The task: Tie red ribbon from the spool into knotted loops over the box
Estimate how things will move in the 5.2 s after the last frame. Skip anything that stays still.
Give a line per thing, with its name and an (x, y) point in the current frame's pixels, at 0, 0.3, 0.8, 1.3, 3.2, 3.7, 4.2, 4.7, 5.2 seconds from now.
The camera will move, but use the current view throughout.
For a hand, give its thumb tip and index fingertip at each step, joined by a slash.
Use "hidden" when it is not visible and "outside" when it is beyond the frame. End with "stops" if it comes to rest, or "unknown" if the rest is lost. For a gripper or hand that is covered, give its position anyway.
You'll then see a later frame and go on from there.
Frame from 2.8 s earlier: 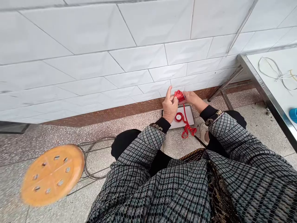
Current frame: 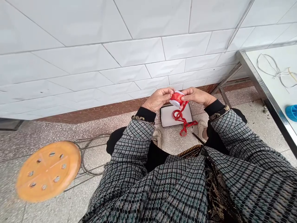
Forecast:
white spool of red ribbon: (177, 99) (177, 103) (178, 104) (177, 101) (224, 46) (186, 65) (180, 70) (183, 80) (182, 88)
left hand: (175, 96)/(172, 96) (175, 99)/(171, 100) (178, 100)/(174, 100) (176, 100)/(175, 94) (172, 159)/(174, 159) (194, 77)/(190, 75) (187, 81)/(185, 87) (186, 93)/(186, 96) (175, 92)/(176, 94)
right hand: (180, 100)/(177, 102) (180, 106)/(177, 107) (179, 107)/(178, 108) (175, 89)/(176, 102) (236, 40)/(222, 41) (187, 62)/(187, 72) (180, 63)/(181, 74) (183, 71)/(183, 75) (181, 82)/(182, 86)

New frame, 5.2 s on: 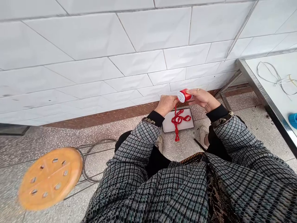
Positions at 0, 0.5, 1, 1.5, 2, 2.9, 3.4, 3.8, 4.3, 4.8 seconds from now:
white spool of red ribbon: (184, 95) (182, 103) (181, 103) (183, 106) (181, 101) (185, 98) (202, 99) (231, 66) (182, 80) (181, 78)
left hand: (177, 99)/(177, 101) (178, 100)/(182, 98) (173, 96)/(177, 92) (167, 93)/(170, 85) (171, 92)/(173, 85) (185, 101)/(188, 94) (189, 114)/(185, 122) unknown
right hand: (183, 90)/(183, 94) (179, 102)/(182, 104) (177, 103)/(179, 106) (179, 106)/(181, 109) (178, 100)/(182, 104) (180, 98)/(183, 100) (200, 99)/(204, 100) (237, 64)/(230, 63) (182, 83)/(179, 85) (181, 78)/(181, 85)

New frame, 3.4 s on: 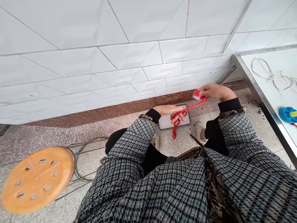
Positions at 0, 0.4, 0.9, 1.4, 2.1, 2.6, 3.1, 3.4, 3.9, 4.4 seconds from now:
white spool of red ribbon: (198, 95) (227, 61) (178, 74) (177, 72) (179, 82) (178, 85) (179, 86) (179, 88) (182, 99) (182, 99)
right hand: (196, 94)/(200, 96) (233, 60)/(226, 59) (178, 77)/(175, 80) (177, 72)/(177, 79) (182, 78)/(179, 78) (180, 79)/(179, 83) (181, 80)/(181, 82) (183, 83)/(180, 84) (178, 91)/(180, 97) (180, 89)/(180, 97)

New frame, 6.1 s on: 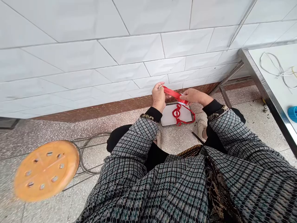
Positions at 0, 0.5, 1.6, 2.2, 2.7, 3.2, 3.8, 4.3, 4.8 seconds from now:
white spool of red ribbon: (184, 99) (180, 93) (186, 80) (205, 71) (201, 60) (179, 72) (179, 76) (182, 82) (182, 83)
left hand: (163, 87)/(164, 82) (170, 88)/(170, 80) (175, 90)/(177, 84) (162, 86)/(164, 82) (183, 126)/(181, 127) (184, 83)/(183, 84) (184, 84)/(183, 89) (186, 90)/(177, 97) (185, 93)/(183, 100)
right hand: (178, 98)/(182, 102) (180, 87)/(179, 92) (184, 80)/(186, 84) (204, 73)/(201, 77) (203, 62)/(197, 63) (178, 71)/(178, 78) (177, 71)/(180, 80) (181, 71)/(181, 79) unknown

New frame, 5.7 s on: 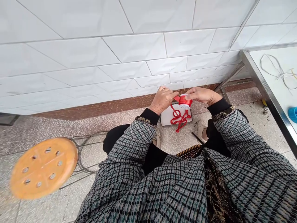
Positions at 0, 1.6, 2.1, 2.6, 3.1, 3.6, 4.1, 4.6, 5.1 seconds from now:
white spool of red ribbon: (185, 101) (180, 97) (179, 95) (177, 92) (194, 61) (179, 73) (179, 75) (182, 73) (181, 78)
left hand: (174, 95)/(179, 97) (176, 96)/(181, 97) (177, 96)/(182, 97) (185, 103)/(185, 108) (183, 99)/(186, 97) (179, 80)/(182, 84) (181, 86)/(181, 93) (178, 88)/(174, 90) (184, 96)/(176, 101)
right hand: (181, 100)/(184, 100) (176, 96)/(179, 99) (176, 89)/(177, 95) (175, 92)/(178, 95) (194, 61)/(190, 64) (177, 74)/(176, 80) (178, 73)/(178, 78) (181, 70)/(182, 76) (184, 75)/(183, 77)

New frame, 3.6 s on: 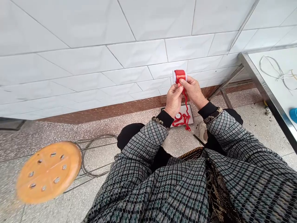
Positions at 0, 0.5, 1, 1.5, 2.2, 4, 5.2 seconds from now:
white spool of red ribbon: (180, 77) (180, 78) (183, 77) (182, 81) (182, 96) (199, 75) (212, 65)
left hand: (180, 84)/(183, 87) (182, 89)/(182, 96) (180, 91)/(175, 93) (185, 99)/(178, 104) (179, 103)/(173, 107) (155, 98)/(155, 96) (133, 74)/(139, 78)
right hand: (178, 78)/(178, 83) (179, 77)/(179, 81) (182, 74)/(183, 80) (184, 78)/(184, 80) (183, 91)/(181, 92) (202, 69)/(201, 71) (215, 61)/(210, 62)

